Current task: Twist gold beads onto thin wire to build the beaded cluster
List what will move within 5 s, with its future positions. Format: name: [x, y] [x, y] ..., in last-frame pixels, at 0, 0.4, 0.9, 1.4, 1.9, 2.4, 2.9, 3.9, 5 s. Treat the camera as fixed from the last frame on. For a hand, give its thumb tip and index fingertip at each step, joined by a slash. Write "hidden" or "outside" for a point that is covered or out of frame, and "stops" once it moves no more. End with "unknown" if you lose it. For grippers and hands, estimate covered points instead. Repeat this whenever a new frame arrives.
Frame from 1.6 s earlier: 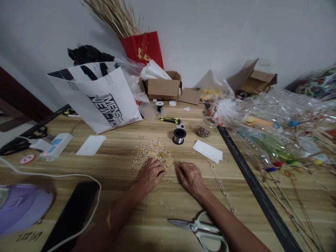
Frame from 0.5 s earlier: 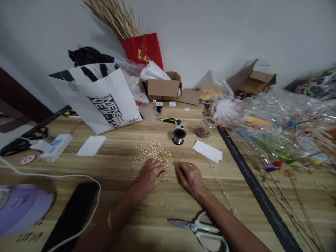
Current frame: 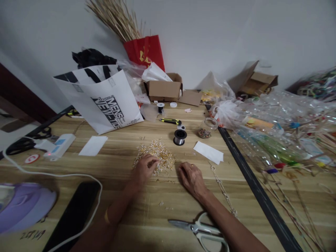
left hand: [158, 161]/[159, 162] [158, 163]/[159, 165] [161, 171]/[161, 174] [159, 171]/[157, 175] [158, 169]/[158, 172] [157, 171]/[154, 175] [156, 170]/[154, 174] [154, 166]/[154, 169] [156, 161]/[153, 162]

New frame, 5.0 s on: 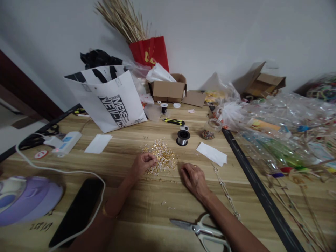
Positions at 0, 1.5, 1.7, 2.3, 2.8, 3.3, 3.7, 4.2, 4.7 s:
left hand: [159, 160]/[156, 161] [157, 159]/[154, 160] [158, 159]/[154, 160] [159, 162]/[156, 162] [161, 165]/[159, 163] [161, 165]/[158, 165] [160, 164]/[158, 165] [160, 167]/[161, 168] [158, 168]/[162, 166]

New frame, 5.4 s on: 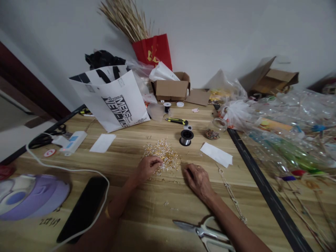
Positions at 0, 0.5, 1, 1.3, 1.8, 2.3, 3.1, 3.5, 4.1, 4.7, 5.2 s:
left hand: [161, 164]/[163, 165] [157, 164]/[162, 162] [158, 167]/[162, 170] [159, 168]/[160, 172] [160, 168]/[159, 172] [161, 167]/[161, 172] [161, 167]/[163, 169] [162, 165]/[163, 167] [161, 164]/[163, 164] [165, 170]/[167, 173] [166, 174]/[164, 178]

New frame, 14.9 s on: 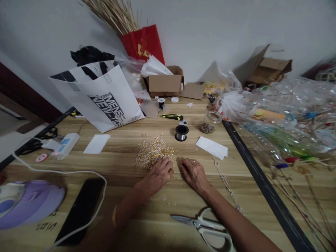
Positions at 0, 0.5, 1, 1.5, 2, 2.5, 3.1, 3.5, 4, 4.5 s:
thin wire with gold bead cluster: [180, 161] [179, 161] [178, 162] [178, 162] [178, 162] [177, 162] [174, 164] [175, 167] [173, 173] [173, 174]
left hand: [170, 174]/[168, 174] [169, 174]/[169, 178] [170, 172]/[170, 176] [170, 172]/[169, 176] [171, 170]/[174, 173] [170, 169]/[176, 164] [169, 168]/[173, 166] [173, 171]/[174, 168] stops
right hand: [182, 165]/[182, 168] [182, 165]/[181, 168] [181, 166]/[180, 169] [180, 167]/[179, 170] [181, 166]/[180, 169] [180, 165]/[180, 169] [177, 167]/[177, 170] [177, 168]/[178, 171] [175, 172]/[174, 173] [176, 174]/[173, 174]

